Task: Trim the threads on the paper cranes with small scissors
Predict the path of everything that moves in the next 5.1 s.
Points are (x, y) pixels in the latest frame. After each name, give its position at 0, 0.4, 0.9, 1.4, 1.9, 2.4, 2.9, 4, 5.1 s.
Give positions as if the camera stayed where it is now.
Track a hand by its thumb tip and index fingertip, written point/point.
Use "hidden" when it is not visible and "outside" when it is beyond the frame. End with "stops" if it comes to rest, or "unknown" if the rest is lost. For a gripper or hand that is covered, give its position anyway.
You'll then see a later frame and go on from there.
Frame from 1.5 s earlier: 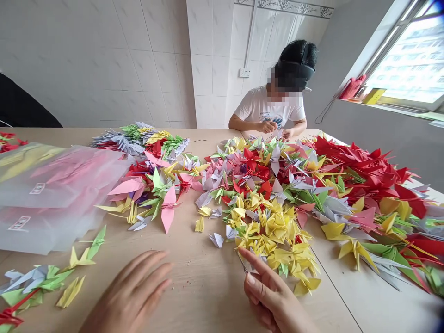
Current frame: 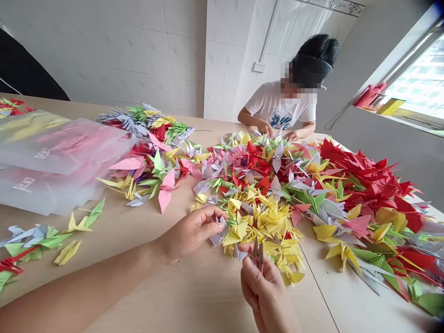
small scissors: (258, 253) (260, 246) (245, 252) (242, 256) (258, 249) (255, 249) (248, 255) (232, 289) hidden
green paper crane: (232, 223) (235, 249) (232, 255) (233, 256) (245, 247) (241, 248) hidden hidden hidden
lavender paper crane: (217, 238) (217, 238) (217, 238) (217, 238) (217, 238) (220, 237) (228, 247) (208, 296) hidden
left hand: (224, 225)/(228, 224) (225, 255)/(233, 248) (220, 259)/(235, 258) (217, 262)/(238, 250) (215, 243)/(222, 212) (217, 241)/(224, 236) (217, 252)/(228, 238) (205, 283)/(206, 281) (136, 285)/(140, 268)
right hand: (243, 255)/(236, 253) (246, 249)/(243, 259) (235, 259)/(231, 248) (232, 266)/(229, 243) (247, 251)/(244, 237) (245, 253)/(245, 237) (238, 258)/(235, 248) (219, 290)/(222, 306) unknown

